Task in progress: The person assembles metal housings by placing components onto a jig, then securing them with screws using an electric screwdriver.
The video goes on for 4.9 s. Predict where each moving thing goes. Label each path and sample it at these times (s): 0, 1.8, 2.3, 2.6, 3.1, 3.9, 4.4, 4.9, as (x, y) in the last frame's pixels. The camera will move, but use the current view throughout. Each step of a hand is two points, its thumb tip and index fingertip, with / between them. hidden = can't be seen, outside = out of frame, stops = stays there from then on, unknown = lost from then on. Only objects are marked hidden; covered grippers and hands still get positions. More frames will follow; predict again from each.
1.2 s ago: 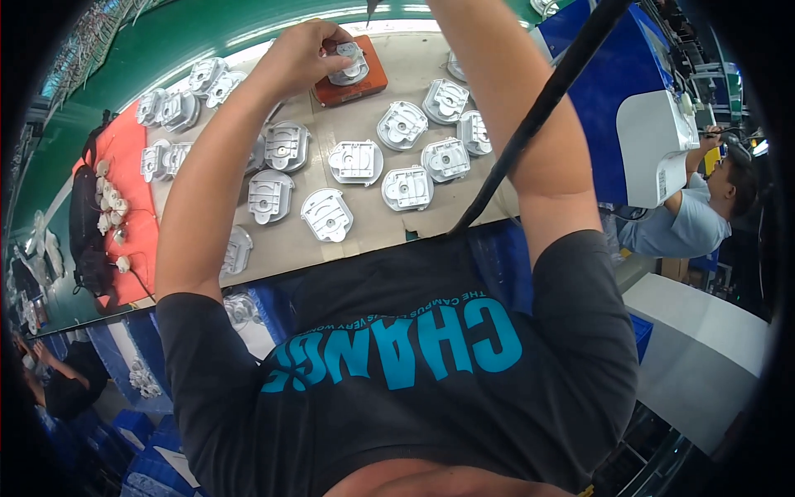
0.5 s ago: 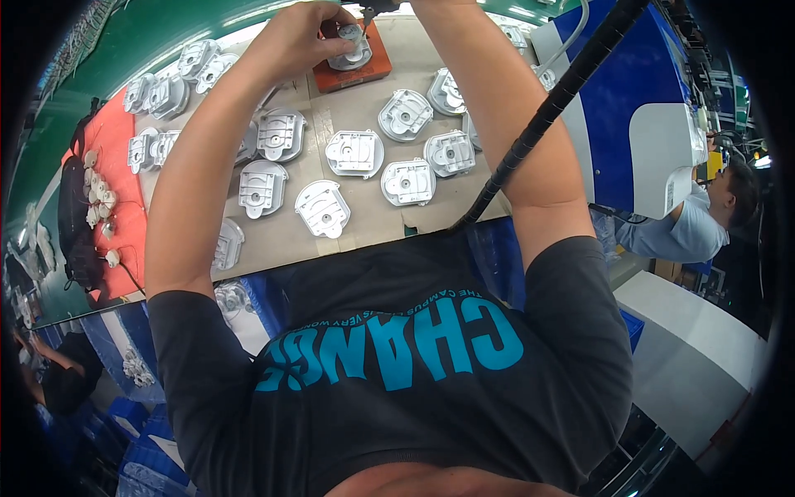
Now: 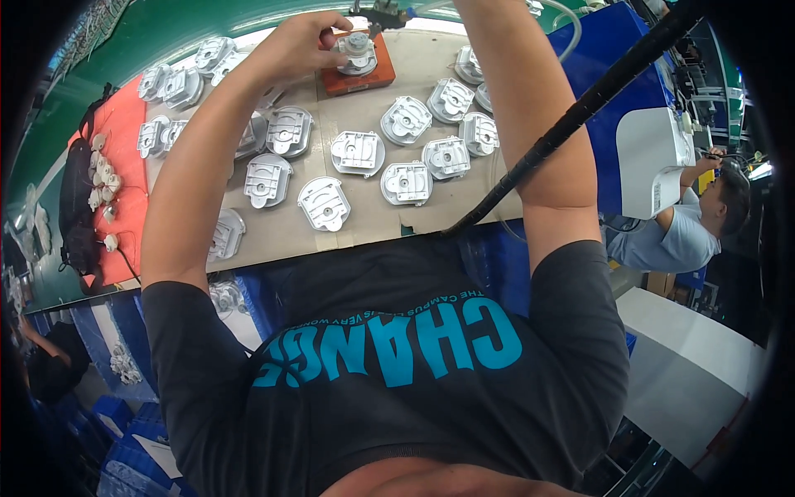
silver metal housing: (356, 57) (355, 57) (356, 47) (140, 173) (210, 332) (204, 326) hidden hidden
silver metal housing: hidden outside outside outside outside (360, 49) (367, 57) (364, 57)
electric screwdriver: (383, 15) hidden outside stops
left hand: (342, 58)/(347, 33) (361, 51)/(359, 30) (343, 39)/(344, 19) (94, 217)/(84, 189) (201, 344)/(197, 347) (193, 329)/(198, 340) (110, 239)/(102, 237) (127, 172)/(128, 165)

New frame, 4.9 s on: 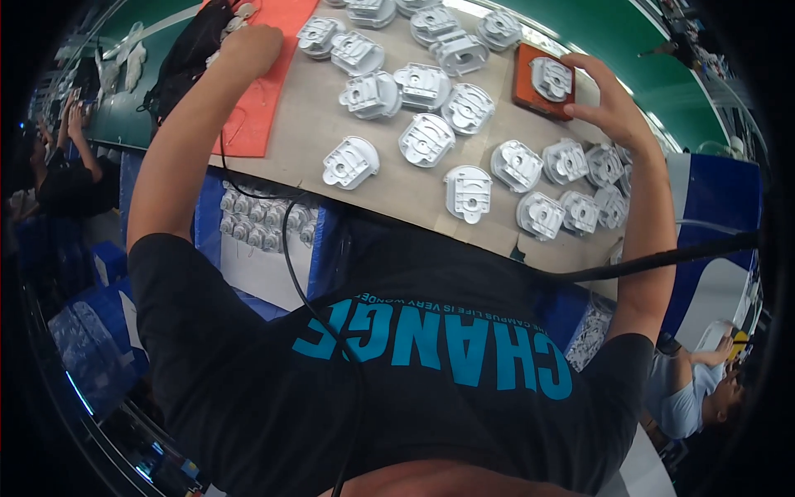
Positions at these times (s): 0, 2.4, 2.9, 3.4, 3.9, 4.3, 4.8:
electric screwdriver: (681, 47) hidden hidden (624, 77) (611, 73) (600, 78) (627, 77)
left hand: (259, 50)/(263, 45) (552, 71)/(552, 51) (547, 72)/(550, 54) (550, 75)/(554, 59) (551, 73)/(554, 54) (552, 73)/(554, 53) (543, 78)/(548, 57)

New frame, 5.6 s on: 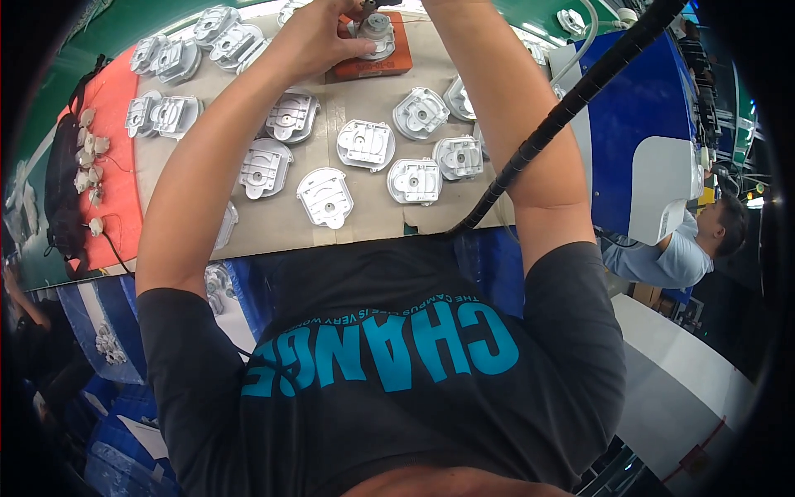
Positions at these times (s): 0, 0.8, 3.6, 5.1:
silver metal housing: (375, 41) (368, 43) (427, 39) (371, 40)
silver metal housing: (570, 21) (570, 21) (570, 21) outside
small round motor with wires: (376, 25) (373, 27) (429, 27) (376, 25)
left hand: (367, 44)/(348, 16) (354, 29)/(345, 26) (205, 195)/(180, 162) (366, 31)/(364, 9)

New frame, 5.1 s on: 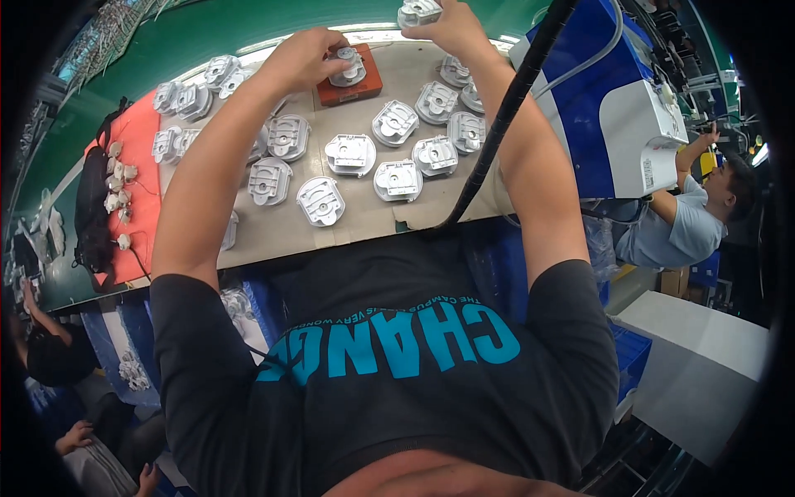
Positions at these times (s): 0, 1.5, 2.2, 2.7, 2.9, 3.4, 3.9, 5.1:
silver metal housing: (348, 70) (242, 345) (248, 320) hidden hidden hidden hidden hidden
silver metal housing: (420, 14) (382, 69) (376, 57) (363, 62) (363, 62) (363, 62) (363, 62) (354, 69)
small round motor with wires: (347, 56) (234, 355) hidden hidden hidden hidden hidden hidden
small round motor with wires: hidden hidden hidden (127, 170) (131, 173) (133, 154) (279, 25) (348, 57)
left hand: (345, 64)/(343, 46) (247, 349)/(247, 359) (245, 325)/(255, 334) (111, 236)/(113, 238) (124, 161)/(118, 161) (138, 154)/(127, 150) (276, 31)/(271, 18) (356, 61)/(344, 49)
right hand: (408, 29)/(429, 1) (414, 79)/(371, 43) (406, 78)/(370, 34) (412, 68)/(373, 18) (413, 70)/(378, 22) (428, 76)/(402, 34) (410, 60)/(401, 22) unknown

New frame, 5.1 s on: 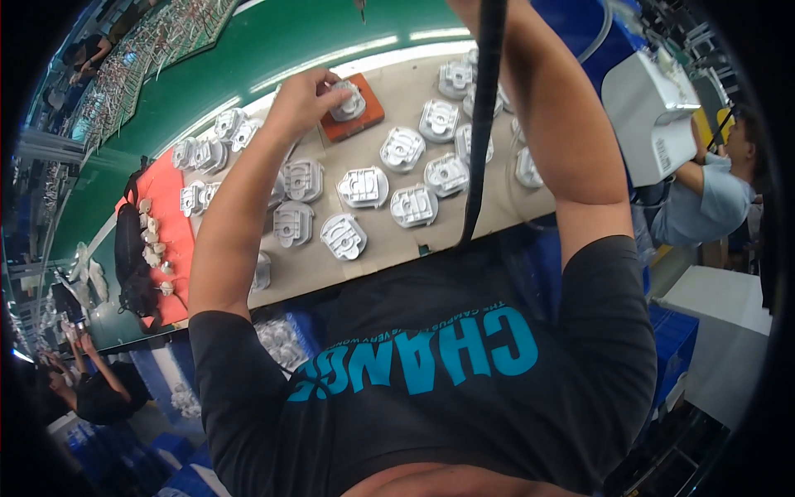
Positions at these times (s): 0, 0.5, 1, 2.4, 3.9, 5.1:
silver metal housing: (348, 103) (355, 100) (353, 102) (353, 101) (350, 102) (368, 95)
silver metal housing: hidden hidden hidden (455, 17) hidden (468, 4)
electric screwdriver: hidden hidden (361, 65) (339, 65) (361, 6) outside
small round motor with wires: (343, 91) (353, 86) (348, 89) (354, 88) (345, 90) (368, 86)
left hand: (350, 93)/(338, 83) (357, 91)/(347, 80) (353, 93)/(344, 80) (346, 113)/(339, 88) (352, 89)/(337, 72) (367, 94)/(357, 81)

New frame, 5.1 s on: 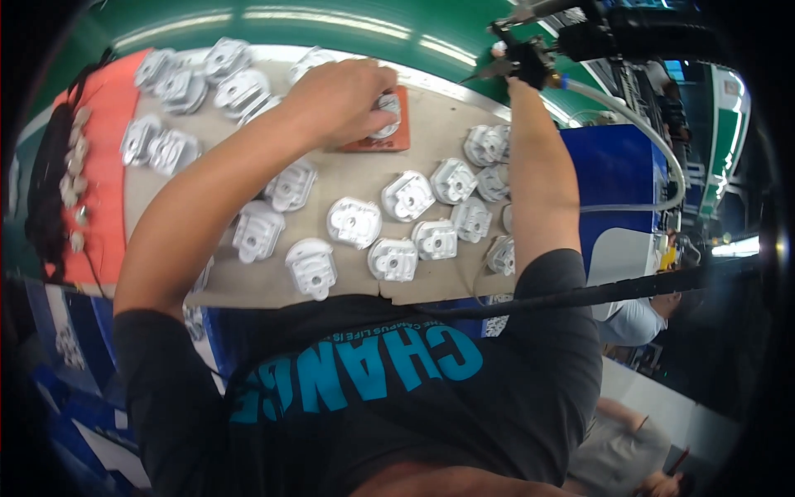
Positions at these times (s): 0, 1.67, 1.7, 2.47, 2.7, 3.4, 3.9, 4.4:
silver metal housing: (385, 116) (212, 357) (217, 358) (182, 355) hidden hidden hidden hidden
silver metal housing: (501, 51) (366, 125) (367, 126) (359, 120) stops
small round motor with wires: hidden hidden hidden hidden hidden (71, 198) (84, 109) (347, 90)
left hand: (384, 114)/(378, 91) (201, 358)/(205, 370) (207, 356)/(210, 368) (191, 354)/(192, 367) (87, 293)/(90, 293) (79, 204)/(64, 196) (76, 135)/(80, 88) (334, 96)/(356, 91)
right hand: (499, 44)/(499, 52) (403, 135)/(382, 71) (403, 135)/(383, 71) (400, 145)/(382, 72) (419, 141)/(402, 72) (430, 152)/(419, 94) (414, 144)/(413, 85) (423, 158)/(441, 103)

